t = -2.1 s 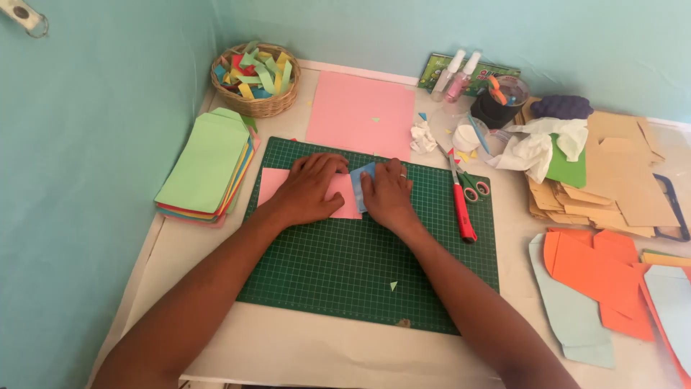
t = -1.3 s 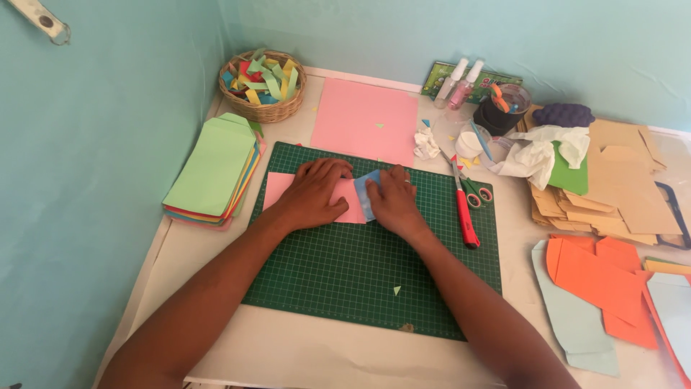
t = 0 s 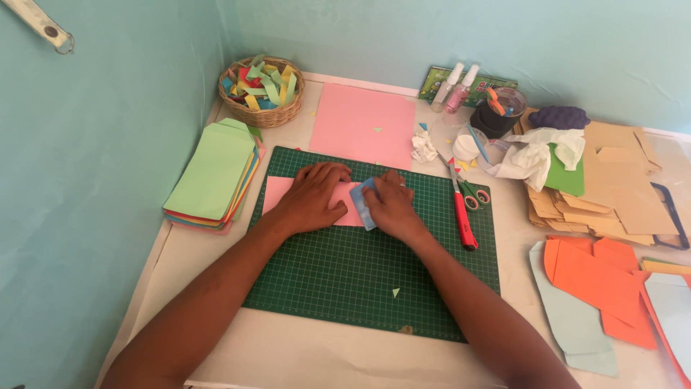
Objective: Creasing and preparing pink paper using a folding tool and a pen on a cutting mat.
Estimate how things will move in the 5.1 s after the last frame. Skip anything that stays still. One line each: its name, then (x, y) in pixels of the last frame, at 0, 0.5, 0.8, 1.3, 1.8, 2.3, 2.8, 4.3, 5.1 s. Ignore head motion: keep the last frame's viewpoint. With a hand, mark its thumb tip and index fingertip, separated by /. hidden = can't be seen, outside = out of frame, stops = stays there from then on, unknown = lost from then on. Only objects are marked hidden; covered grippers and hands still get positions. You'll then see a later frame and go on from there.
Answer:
blue plastic card: (368, 202) (373, 196) (369, 198) (377, 191) (374, 194) (369, 198) (369, 201) (388, 210) (388, 209)
left hand: (341, 206)/(344, 184) (341, 206)/(344, 183) (341, 206)/(344, 185) (341, 205)/(344, 184) (341, 206)/(344, 185) (341, 206)/(344, 184) (341, 206)/(344, 184) (352, 212)/(352, 196) (354, 218)/(351, 193)
right hand: (365, 191)/(375, 202) (372, 182)/(378, 195) (365, 184)/(374, 196) (378, 175)/(381, 187) (372, 181)/(379, 194) (369, 185)/(375, 196) (367, 186)/(375, 200) (374, 210)/(376, 206) (373, 208)/(378, 207)

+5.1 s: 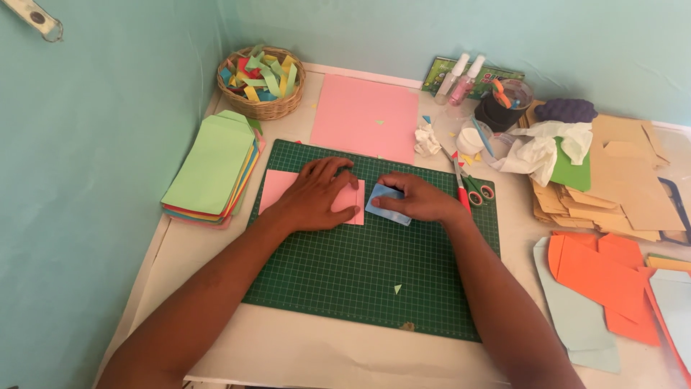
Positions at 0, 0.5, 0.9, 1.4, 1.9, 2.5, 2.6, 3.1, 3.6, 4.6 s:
folded pink paper envelope: (312, 199) (312, 198) (313, 198) (313, 197) (309, 198) (307, 208) (307, 211) (330, 211) (346, 222) (348, 218)
blue plastic card: (390, 204) (387, 209) (387, 196) (383, 164) (402, 149) stops
green-handled scissors: (470, 180) (470, 180) (470, 180) (470, 180) (470, 180) (470, 180) (468, 178) (472, 167) (410, 157) (392, 189)
red utility knife: (463, 197) (463, 197) (463, 197) (463, 197) (463, 197) (463, 197) (463, 197) (467, 211) (469, 227) (469, 227)
left hand: (355, 212)/(352, 187) (354, 213)/(352, 187) (355, 213)/(351, 187) (354, 214)/(353, 182) (352, 201)/(345, 168) (342, 197)/(341, 167) (341, 195)/(335, 166) (336, 177)/(345, 151) (344, 164)/(349, 161) (347, 162)/(349, 151)
right hand: (374, 203)/(379, 201) (374, 210)/(370, 205) (375, 193)/(372, 185) (372, 158)/(374, 145) (400, 158)/(409, 135) (471, 199)/(475, 180) (471, 199)/(475, 180) (477, 183)/(477, 177) (418, 179)/(409, 167) (406, 207)/(395, 205)

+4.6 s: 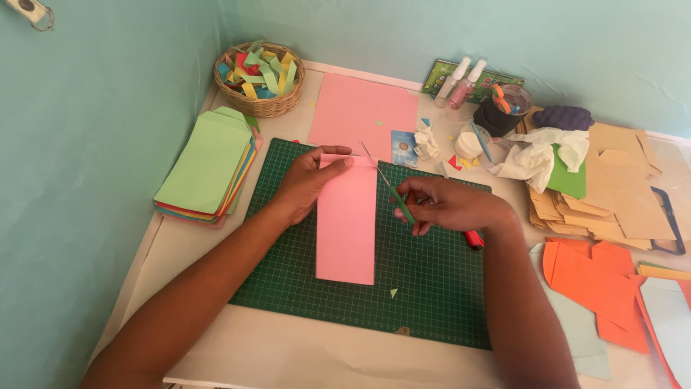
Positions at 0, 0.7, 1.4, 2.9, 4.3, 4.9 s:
folded pink paper envelope: (347, 219) (346, 218) (347, 218) (345, 217) (338, 234) (343, 146)
green-handled scissors: (394, 192) (394, 191) (392, 191) (391, 189) (398, 190) (395, 150)
left hand: (348, 164)/(349, 151) (344, 162)/(347, 155) (345, 164)/(347, 157) (343, 164)/(346, 157) (370, 194)/(373, 166) (377, 184)/(374, 176)
right hand: (406, 211)/(394, 208) (402, 208)/(392, 204) (401, 210)/(390, 206) (400, 204)/(388, 204) (378, 197)/(382, 202) (380, 167)/(385, 172)

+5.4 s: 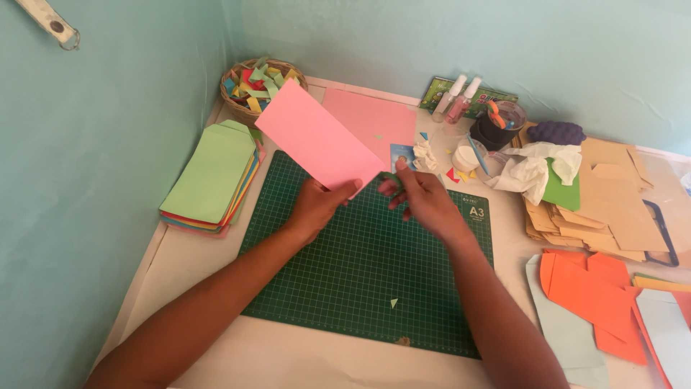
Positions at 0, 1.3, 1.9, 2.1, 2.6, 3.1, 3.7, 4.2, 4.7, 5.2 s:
folded pink paper envelope: (317, 138) (312, 148) (313, 149) (311, 149) (311, 149) (312, 151) (311, 152) (312, 148) (326, 157) (306, 149)
green-handled scissors: (389, 176) (383, 198) (382, 194) (381, 194) (380, 193) (379, 193) (379, 195) (409, 172) (450, 193) (457, 189)
left hand: (361, 187)/(353, 183) (352, 172)/(357, 165) (355, 174)/(359, 165) (356, 173)/(359, 165) (355, 172)/(358, 165) (354, 172)/(357, 165) (353, 173)/(355, 166) (347, 166)/(359, 160) (350, 176)/(360, 175) (344, 168)/(349, 189)
right hand: (397, 161)/(383, 190) (385, 217)/(377, 206) (381, 212)/(375, 202) (378, 211)/(374, 201) (376, 212)/(372, 202) (375, 211)/(371, 200) (376, 211)/(370, 202) (405, 188)/(411, 180) (462, 216)/(463, 202) (465, 210)/(471, 201)

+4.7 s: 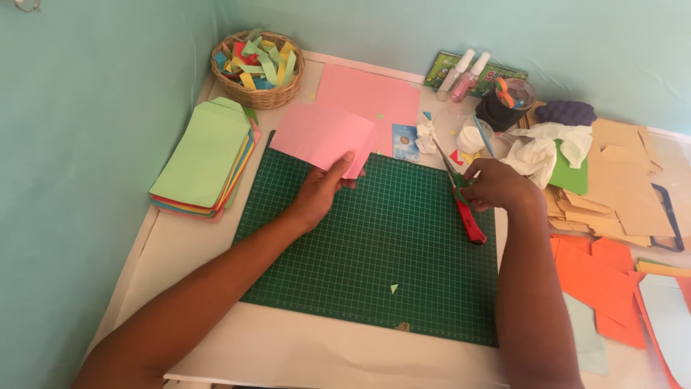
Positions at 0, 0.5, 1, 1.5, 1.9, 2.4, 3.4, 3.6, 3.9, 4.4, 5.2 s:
folded pink paper envelope: (324, 138) (303, 130) (302, 131) (304, 132) (307, 135) (328, 143) (333, 194) (334, 194) (334, 194) (334, 194) (325, 189)
green-handled scissors: (453, 176) (461, 173) (458, 162) (444, 159) (442, 158) (456, 164) stops
red utility knife: (468, 216) (468, 216) (469, 211) (482, 202) stops
left hand: (350, 158)/(360, 158) (344, 150)/(348, 172) (342, 150)/(347, 169) (342, 151)/(349, 170) (343, 150)/(350, 171) (362, 170)/(373, 165) (359, 196)/(374, 178) (364, 212)/(370, 200) (365, 208)/(384, 198) (363, 210)/(371, 199) (366, 218)/(374, 205)
right hand: (465, 200)/(466, 186) (468, 195)/(474, 185) (459, 181)/(468, 173) (440, 178)/(454, 167) (439, 175)/(448, 169) (377, 161)/(380, 166) (393, 171)/(391, 188) (394, 170)/(390, 188) (395, 170)/(394, 186) (389, 187)/(397, 179) (404, 155)/(419, 145)

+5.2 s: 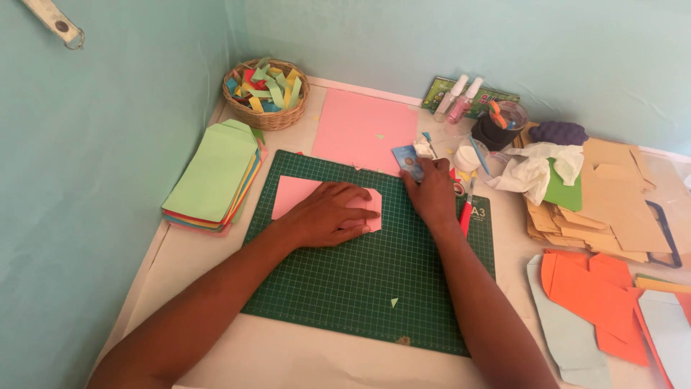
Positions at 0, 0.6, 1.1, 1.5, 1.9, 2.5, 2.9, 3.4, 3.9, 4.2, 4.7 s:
blue plastic card: (408, 162) (418, 144) (402, 169) (397, 189) (392, 192) (393, 186) (390, 199) (389, 210) (390, 213) (390, 212) (389, 201)
right hand: (403, 172)/(417, 163) (433, 153)/(430, 154) (403, 173)/(410, 166) (389, 201)/(391, 180) (381, 207)/(385, 180) (378, 197)/(384, 165) (381, 213)/(383, 188) (378, 225)/(379, 197) (378, 229)/(378, 201) (377, 227)/(378, 201) (377, 216)/(380, 189)

